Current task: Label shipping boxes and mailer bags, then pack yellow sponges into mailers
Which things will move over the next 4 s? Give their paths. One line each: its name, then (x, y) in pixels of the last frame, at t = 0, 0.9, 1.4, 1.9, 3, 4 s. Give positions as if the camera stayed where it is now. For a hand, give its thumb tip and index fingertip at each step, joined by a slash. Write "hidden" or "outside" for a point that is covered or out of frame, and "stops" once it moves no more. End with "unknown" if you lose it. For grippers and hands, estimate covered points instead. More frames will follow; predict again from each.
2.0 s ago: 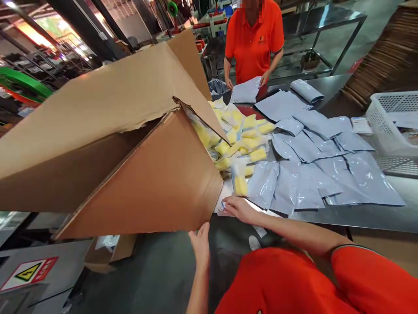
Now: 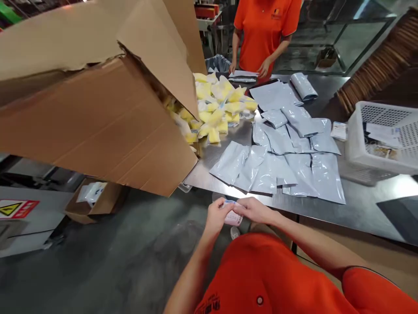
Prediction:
strip of shipping labels: (233, 214) (228, 185) (226, 192) (217, 193) (216, 206) (230, 195)
white shipping label: hidden hidden hidden (240, 146) (225, 169) (215, 163)
left hand: (233, 204)/(229, 208) (223, 176)/(226, 184) (225, 182)/(223, 187) (212, 186)/(221, 185) (211, 198)/(216, 194) (226, 186)/(223, 186)
right hand: (234, 187)/(236, 187) (223, 165)/(227, 169) (219, 180)/(223, 185) (243, 143)/(242, 150) (228, 168)/(228, 155) (225, 184)/(228, 186)

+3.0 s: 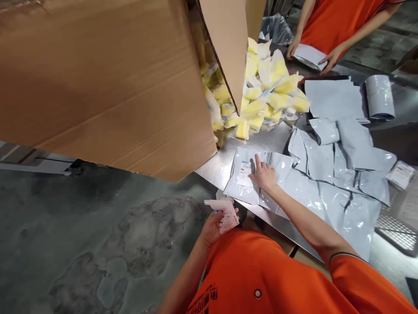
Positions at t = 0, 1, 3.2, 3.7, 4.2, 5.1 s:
strip of shipping labels: (225, 215) (246, 214) (229, 217) (234, 203) (250, 212) (257, 214)
gray mailer bag: (278, 179) (278, 179) (242, 171) (233, 165) (265, 164) (265, 164)
gray mailer bag: (302, 194) (302, 194) (302, 194) (302, 194) (302, 194) (280, 186)
white shipping label: hidden hidden (241, 173) (250, 170) (264, 165) (264, 165)
left hand: (224, 210)/(229, 204) (247, 208)/(242, 201) (229, 219)/(226, 221) (232, 217)/(234, 218) (253, 211)/(248, 195) (259, 209)/(257, 208)
right hand: (249, 174)/(253, 159) (246, 202)/(247, 203) (245, 166)/(248, 159) (225, 172)/(228, 160) (254, 196)/(252, 199) (277, 186)/(273, 179)

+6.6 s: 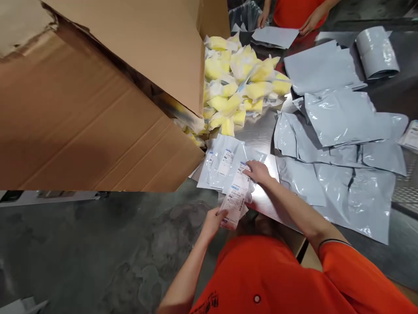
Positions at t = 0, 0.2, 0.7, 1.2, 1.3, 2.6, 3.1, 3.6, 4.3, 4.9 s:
strip of shipping labels: (233, 206) (226, 220) (208, 224) (232, 205) (240, 205) (271, 217) (253, 200) (236, 185) (262, 212) (284, 229)
gray mailer bag: (247, 173) (242, 176) (236, 169) stops
gray mailer bag: (302, 181) (302, 181) (302, 181) (287, 180) (283, 182) (289, 182) (287, 182) (242, 165) (251, 167) (251, 167)
gray mailer bag: (334, 194) (334, 194) (334, 194) (334, 194) (334, 194) (334, 194) (334, 194) (334, 194) (306, 198) (330, 198)
white shipping label: (242, 177) (237, 181) (235, 176) (233, 171) stops
white shipping label: hidden hidden hidden hidden hidden (303, 183) hidden hidden (254, 167) (254, 167)
left hand: (230, 211)/(227, 217) (220, 217)/(218, 225) (200, 233)/(203, 238) (226, 209)/(229, 212) (236, 207)/(239, 210) (270, 228)/(265, 224) unknown
right hand: (245, 169)/(247, 164) (241, 170)/(245, 157) (218, 176)/(222, 162) (281, 192)/(289, 181) (274, 189)/(283, 180) (313, 173)/(313, 172) (277, 183)/(284, 170) (242, 178)/(241, 165) (298, 189)/(296, 175) (291, 222)/(288, 226)

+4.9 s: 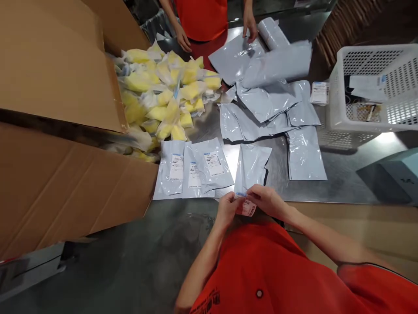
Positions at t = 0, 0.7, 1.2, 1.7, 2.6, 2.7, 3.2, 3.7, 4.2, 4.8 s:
strip of shipping labels: (245, 205) (230, 214) (246, 175) (217, 176) (189, 186) (183, 190) (203, 222) (213, 218) (185, 225) (186, 213)
gray mailer bag: (253, 167) (253, 167) (259, 160) (236, 164) (189, 172) stops
gray mailer bag: (230, 122) (230, 122) (230, 122) (230, 122) (228, 155) (223, 168) (215, 175) (215, 175) (217, 176) (199, 171)
white shipping label: hidden hidden hidden hidden hidden hidden hidden hidden (213, 179) (202, 170)
left hand: (245, 195)/(242, 200) (230, 218)/(231, 217) (245, 176)/(245, 181) (209, 178)/(213, 183) (191, 191)/(195, 187) (185, 196)/(189, 191) (203, 230)/(205, 224) (211, 216)/(208, 220) (179, 225)/(178, 234) (180, 219)/(184, 226)
right hand: (247, 197)/(248, 201) (250, 165)/(254, 151) (254, 165)/(255, 153) unknown

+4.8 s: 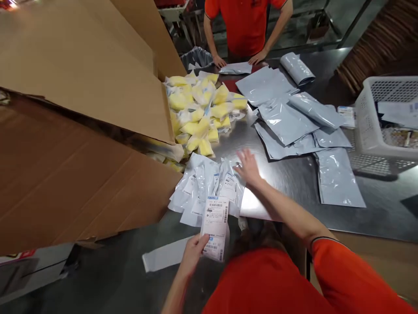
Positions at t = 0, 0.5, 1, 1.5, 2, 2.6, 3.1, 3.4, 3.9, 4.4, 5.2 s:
strip of shipping labels: (215, 228) (231, 225) (243, 233) (255, 227) (234, 237) (239, 217) (235, 219) (225, 230) (240, 230) (242, 223) (230, 231)
gray mailer bag: (276, 146) (255, 181) (260, 184) (260, 184) (255, 186) (249, 181) (249, 181) hidden hidden hidden hidden
gray mailer bag: (339, 178) (339, 178) (339, 178) (339, 178) (339, 178) (339, 178) (279, 179) (247, 180) (249, 175) stops
left hand: (211, 233)/(212, 242) (228, 233)/(229, 242) (238, 242)/(238, 247) (254, 219)/(250, 225) (237, 244)/(236, 244) (242, 225)/(242, 229) (238, 229)/(239, 229) (228, 242)/(229, 240) (240, 230)/(233, 214) (244, 232)/(242, 237) (231, 233)/(232, 233)
right hand: (235, 169)/(237, 155) (252, 202)/(246, 196) (250, 212)/(243, 206) (260, 208)/(261, 213) (252, 181)/(253, 169) (275, 172)/(275, 162) (280, 178)/(278, 167) (229, 197)/(229, 184) (241, 217)/(244, 219) (248, 169)/(249, 168) (252, 158)/(253, 144)

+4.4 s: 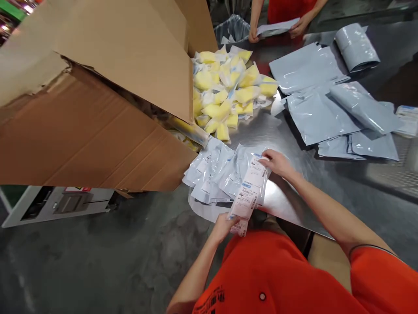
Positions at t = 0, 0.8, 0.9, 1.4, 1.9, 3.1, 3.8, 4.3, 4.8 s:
strip of shipping labels: (242, 209) (229, 213) (230, 212) (236, 216) (240, 221) (230, 216) (231, 214) (247, 204) (272, 212)
gray mailer bag: (318, 117) (318, 117) (315, 113) (272, 175) (276, 183) (277, 181) (259, 168) (267, 170) (267, 170)
gray mailer bag: (336, 147) (336, 147) (336, 147) (336, 147) (336, 147) (336, 147) (336, 147) (343, 150) (304, 178)
white shipping label: hidden hidden hidden hidden hidden (276, 180) (267, 175) (261, 172) (261, 172)
left hand: (241, 217)/(239, 221) (229, 214)/(231, 215) (230, 214)/(232, 215) (238, 216)/(239, 217) (238, 228)/(232, 203) (225, 229)/(226, 229) (228, 223)/(226, 227) (245, 212)/(244, 213) (264, 221)/(261, 220)
right hand: (259, 161)/(261, 161) (267, 151)/(271, 137) (298, 139)/(304, 124) (254, 190)/(249, 184) (246, 204)/(247, 203) (272, 185)/(284, 172) (247, 171)/(252, 160) (317, 156)/(315, 152) (282, 195)/(275, 187)

